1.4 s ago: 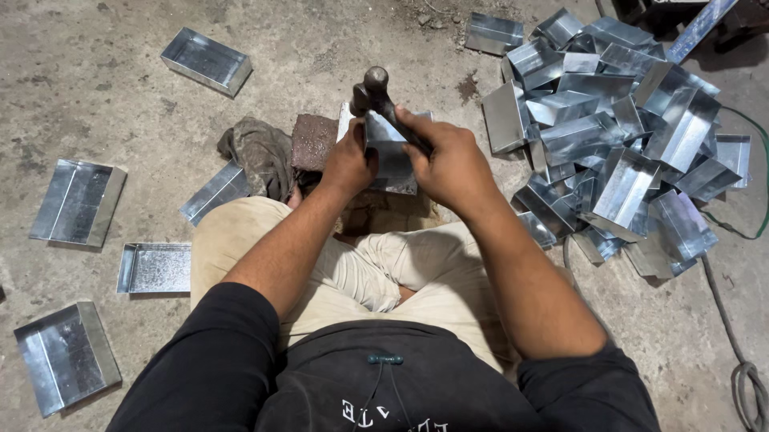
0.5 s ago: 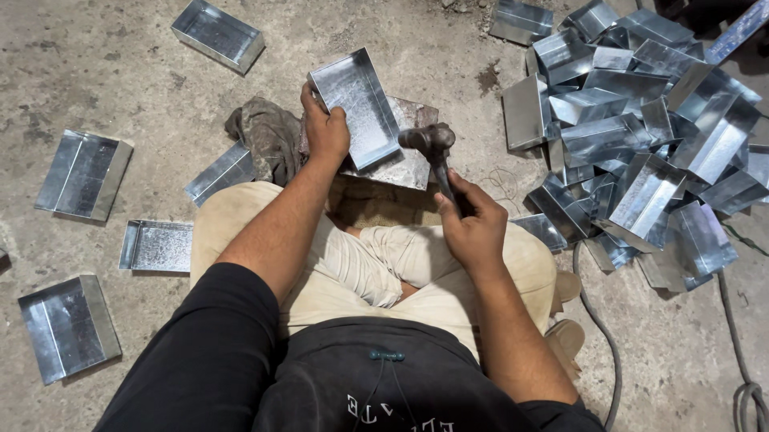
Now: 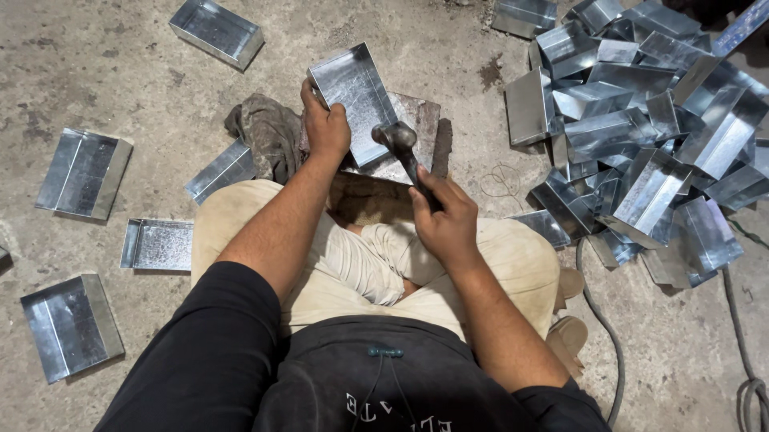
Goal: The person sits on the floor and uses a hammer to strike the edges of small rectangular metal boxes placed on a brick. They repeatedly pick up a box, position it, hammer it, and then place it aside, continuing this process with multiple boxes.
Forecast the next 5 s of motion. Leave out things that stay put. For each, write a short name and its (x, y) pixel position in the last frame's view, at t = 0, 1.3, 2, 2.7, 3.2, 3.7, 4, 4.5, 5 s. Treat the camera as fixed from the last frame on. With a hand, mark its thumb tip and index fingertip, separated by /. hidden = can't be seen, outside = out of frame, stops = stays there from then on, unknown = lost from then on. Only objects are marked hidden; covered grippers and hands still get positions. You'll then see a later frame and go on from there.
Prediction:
ball-peen hammer: (406, 156) (430, 189) (435, 191) (464, 185) (639, 111) (461, 168) (455, 182) (457, 178) (426, 137)
rectangular sheet-metal box: (354, 104) (356, 107) (362, 138) (381, 146) (357, 152) (373, 145) (383, 139) (367, 141) (366, 142)
left hand: (335, 107)/(306, 76) (335, 111)/(311, 74) (344, 121)/(339, 111) (388, 175)/(355, 115) (371, 139)/(344, 125) (382, 159)/(354, 91) (379, 173)/(370, 103) (381, 155)/(364, 108) (377, 160)/(374, 112)
right hand: (414, 193)/(419, 171) (426, 193)/(433, 179) (433, 199)/(441, 182) (453, 197)/(465, 180) (569, 157)/(602, 143) (460, 193)/(471, 172) (448, 191)/(456, 176) (450, 190)/(460, 173) (437, 173)/(438, 146)

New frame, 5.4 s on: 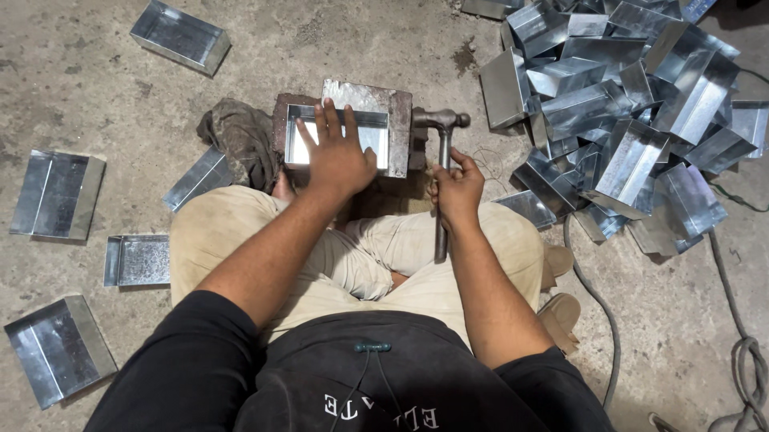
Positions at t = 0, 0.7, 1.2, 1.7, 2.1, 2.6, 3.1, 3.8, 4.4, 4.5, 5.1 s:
ball-peen hammer: (445, 154) (441, 160) (416, 165) (415, 163) (417, 164) (432, 143) (431, 116) (418, 146) (415, 148) (415, 143) (407, 136)
rectangular sheet-metal box: (336, 137) (340, 127) (328, 106) (325, 104) (336, 111) (327, 150) (328, 129) (334, 132) (338, 146) (339, 149) (369, 176)
left hand: (365, 154)/(343, 106) (314, 136)/(291, 79) (306, 111)/(284, 63) (304, 102)/(275, 53) (315, 106)/(293, 54) (314, 128)/(319, 112) (351, 127)/(326, 91) (341, 147)/(344, 97) (344, 197)/(333, 115) (337, 193)/(331, 110) (326, 206)/(354, 152)
right hand: (436, 167)/(447, 150) (432, 173)/(444, 158) (411, 182)/(420, 161) (409, 182)/(420, 162) (408, 181)/(421, 163) (427, 172)/(440, 148) (441, 156)/(444, 137) (430, 178)/(431, 151) (409, 164)/(418, 148) (408, 151)/(419, 132) (375, 216)/(409, 130)

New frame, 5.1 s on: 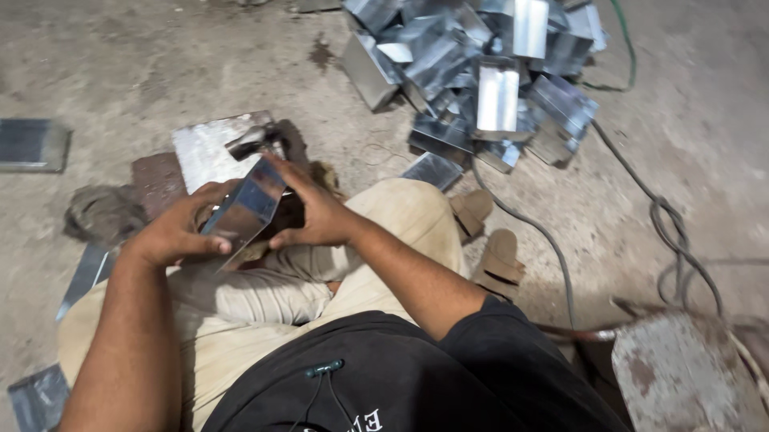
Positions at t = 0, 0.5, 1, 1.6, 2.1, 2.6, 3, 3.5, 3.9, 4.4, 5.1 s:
ball-peen hammer: (264, 146) (264, 146) (264, 146) (264, 146) (264, 146) (264, 146) (264, 146) (290, 163) (302, 209) (315, 211) (295, 115)
rectangular sheet-metal box: (246, 210) (295, 210) (557, 51) (609, 101) stops
rectangular sheet-metal box: (30, 145) (30, 145) (30, 145) (30, 145) (30, 145) (30, 145) (30, 145) (59, 145) (107, 228) (166, 235) (206, 182)
left hand: (225, 253)/(240, 190) (289, 263)/(302, 188) (235, 183)/(227, 151) (177, 180)/(160, 158) (55, 312)/(12, 326) (88, 246)/(28, 235) (119, 170)/(67, 149) (86, 161)/(72, 157) (89, 214)/(97, 217) (173, 236)/(164, 230) (247, 213)/(210, 143)
right hand: (272, 244)/(270, 153) (323, 258)/(314, 180) (521, 59)/(587, 28) (257, 216)/(260, 178) (268, 230)/(263, 202) (279, 212)/(275, 190) (296, 193)/(294, 177) (313, 182)/(315, 169) (309, 226)/(326, 193) (303, 214)/(309, 224) (304, 170)/(316, 109)

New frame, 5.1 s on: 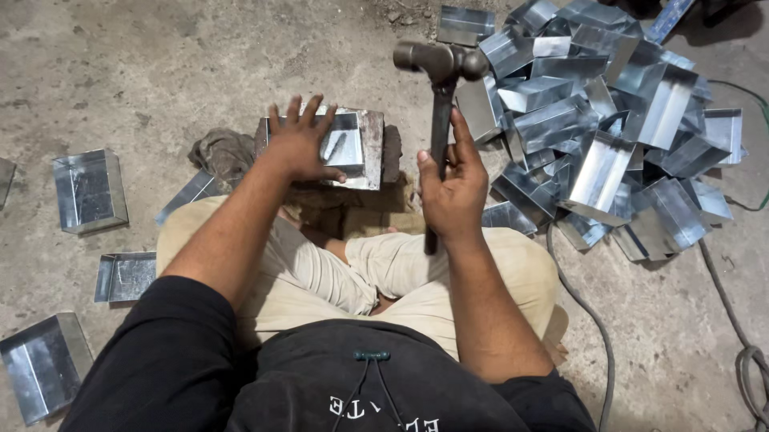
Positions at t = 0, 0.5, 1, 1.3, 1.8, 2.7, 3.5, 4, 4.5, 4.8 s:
ball-peen hammer: (441, 110) (386, 160) (390, 158) (413, 111) (405, 151) (389, 131) (407, 138) (428, 128) (488, 37) (369, 38)
rectangular sheet-metal box: (317, 144) (323, 136) (322, 131) (327, 139) (328, 138) (294, 155) (326, 146) (334, 138) (362, 129) (363, 126)
left hand: (337, 183)/(332, 112) (325, 177)/(327, 106) (327, 174)/(326, 105) (324, 181)/(331, 110) (329, 179)/(331, 108) (304, 145)/(288, 124) (327, 143)/(296, 98) (312, 127)/(313, 109) (344, 135)/(331, 105) (344, 133)/(331, 100)
right hand: (422, 161)/(456, 112) (401, 189)/(401, 157) (401, 187)/(401, 154) (412, 160)/(420, 130) (415, 184)/(415, 153) (403, 172)/(408, 143) (415, 178)/(420, 146) (427, 168)/(439, 135) (473, 106)/(491, 78) (378, 101)/(367, 57)

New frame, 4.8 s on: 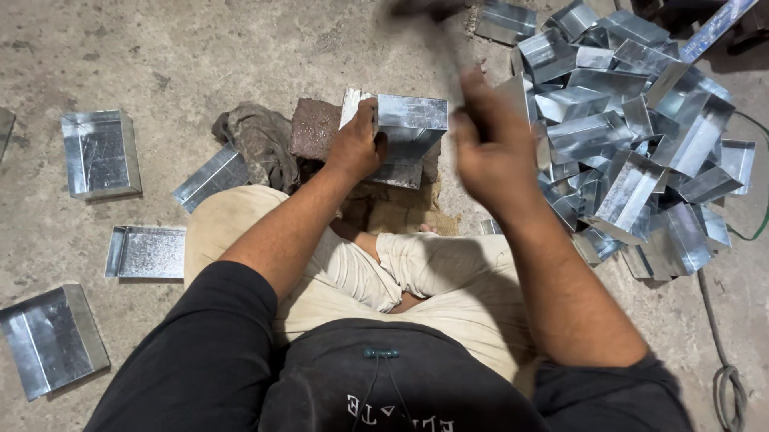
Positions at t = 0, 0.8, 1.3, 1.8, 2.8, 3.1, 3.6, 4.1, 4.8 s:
ball-peen hammer: (454, 54) (444, 51) (438, 62) (512, 136) (521, 153) (507, 153) (475, 153) (496, 149) (487, 138)
rectangular sheet-metal box: (408, 134) (407, 131) (406, 131) (403, 133) (360, 172) (366, 156) (357, 143) (342, 133) (351, 130)
left hand: (381, 136)/(373, 102) (381, 134)/(373, 100) (380, 135)/(375, 102) (378, 130)/(369, 99) (369, 144)/(396, 127) (359, 137)/(297, 80) (361, 108)/(343, 103) (374, 177)/(365, 96) (374, 170)/(371, 95)
right hand: (448, 118)/(449, 73) (449, 126)/(463, 83) (437, 129)/(443, 90) (486, 167)/(498, 148) (495, 177)/(504, 166) (486, 177)/(492, 167) (461, 180)/(476, 155) (478, 184)/(507, 153) (477, 182)/(494, 162)

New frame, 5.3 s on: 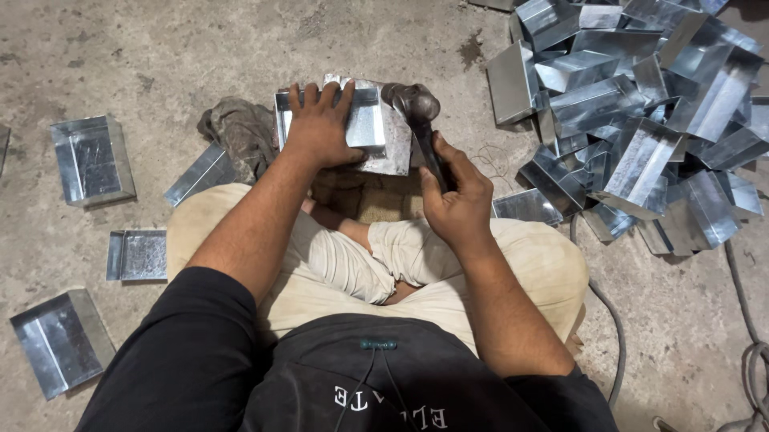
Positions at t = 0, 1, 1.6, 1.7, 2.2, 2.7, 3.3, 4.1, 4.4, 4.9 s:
ball-peen hammer: (422, 132) (444, 121) (443, 122) (449, 120) (590, 28) (388, 42) (404, 33) (617, 52) (497, 49) (485, 121)
rectangular sheet-metal box: (332, 119) (324, 142) (352, 125) (353, 130) (391, 125) (386, 119) (386, 118) (380, 114) (379, 112) (373, 119)
left hand: (360, 159)/(348, 81) (334, 133)/(302, 100) (337, 116)/(320, 92) (329, 109)/(326, 102) (364, 125)/(358, 97) (360, 121)/(352, 90) (359, 119)/(350, 90) (357, 120)/(345, 87) (354, 120)/(345, 84) (345, 123)/(341, 88)
right hand: (426, 169)/(435, 138) (439, 155)/(450, 128) (442, 158)/(452, 121) (445, 156)/(458, 118) (552, 98)/(574, 84) (408, 102)/(406, 56) (416, 103)/(424, 51) (555, 72)/(579, 51) (492, 95)/(513, 44) (474, 150)/(492, 114)

